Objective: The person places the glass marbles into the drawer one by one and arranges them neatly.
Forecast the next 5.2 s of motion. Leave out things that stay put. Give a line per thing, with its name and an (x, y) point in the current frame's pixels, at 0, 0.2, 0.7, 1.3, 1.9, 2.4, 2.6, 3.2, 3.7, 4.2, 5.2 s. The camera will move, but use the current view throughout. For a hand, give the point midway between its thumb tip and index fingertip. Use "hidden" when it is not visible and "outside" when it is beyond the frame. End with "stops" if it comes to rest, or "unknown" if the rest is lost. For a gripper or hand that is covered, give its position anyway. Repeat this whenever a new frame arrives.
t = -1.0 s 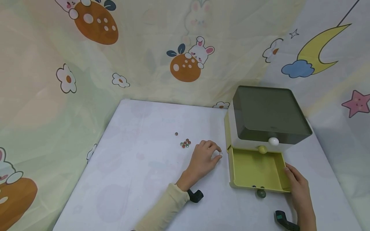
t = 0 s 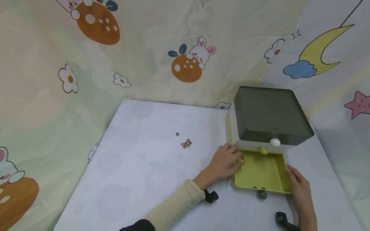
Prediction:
clear glass marble: (243, 160) (247, 162) (256, 168) hidden hidden (257, 185) stops
left hand: (246, 162) (249, 164) (257, 169) (255, 170) (256, 170) (255, 169) (251, 168) (235, 162) (220, 156) (205, 150) (186, 145)

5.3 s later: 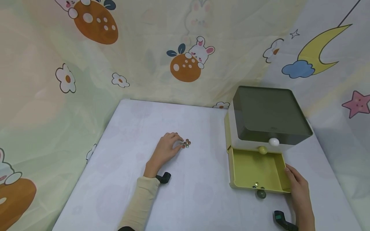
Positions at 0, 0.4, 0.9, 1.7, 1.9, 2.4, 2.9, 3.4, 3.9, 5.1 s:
greenish glass marble: hidden (181, 144) (180, 143) (190, 140) (196, 140) (215, 145) (235, 155) (249, 161) (259, 168) hidden
left hand: (184, 145) (182, 146) (181, 145) (191, 141) (197, 141) (217, 147) (237, 156) (251, 162) (262, 171) (258, 174)

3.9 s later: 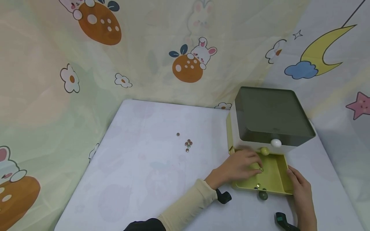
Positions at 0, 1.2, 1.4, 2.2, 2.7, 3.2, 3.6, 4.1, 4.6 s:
greenish glass marble: (261, 169) hidden hidden (261, 186) stops
left hand: (264, 172) (260, 175) (259, 175) (261, 173) (246, 168) (222, 159) (202, 146) (185, 134) (180, 135)

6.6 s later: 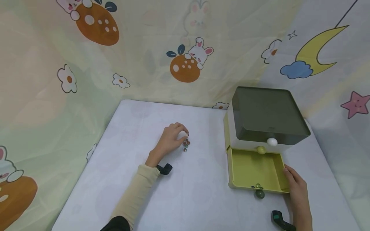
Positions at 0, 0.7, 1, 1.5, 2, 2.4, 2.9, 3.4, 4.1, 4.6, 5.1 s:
amber glass marble: (188, 135) (209, 142) (218, 146) (233, 153) (246, 160) (252, 166) (252, 168) (250, 171) (251, 177) (253, 183) (253, 183)
left hand: (189, 136) (211, 144) (220, 149) (235, 157) (248, 164) (255, 168) (255, 170) (252, 173) (249, 174) (253, 171) (247, 163)

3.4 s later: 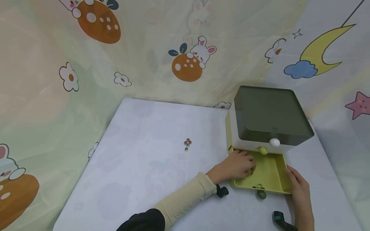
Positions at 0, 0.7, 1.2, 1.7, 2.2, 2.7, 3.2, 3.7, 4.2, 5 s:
amber glass marble: (252, 172) (254, 179) (256, 185) stops
left hand: (253, 173) (251, 174) (254, 171) (249, 164) (236, 157) (216, 146) (195, 142) (187, 143) (188, 148) (187, 148)

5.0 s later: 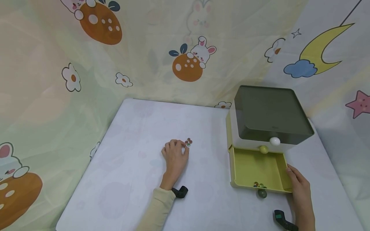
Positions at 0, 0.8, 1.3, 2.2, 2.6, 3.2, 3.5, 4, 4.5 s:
brownish glass marble: (187, 148) (196, 148) (211, 151) (248, 163) (258, 167) (260, 166) (258, 166) (255, 168) (253, 171)
left hand: (187, 148) (198, 150) (214, 152) (251, 166) (261, 170) (264, 168) (262, 170) (258, 171) (255, 171)

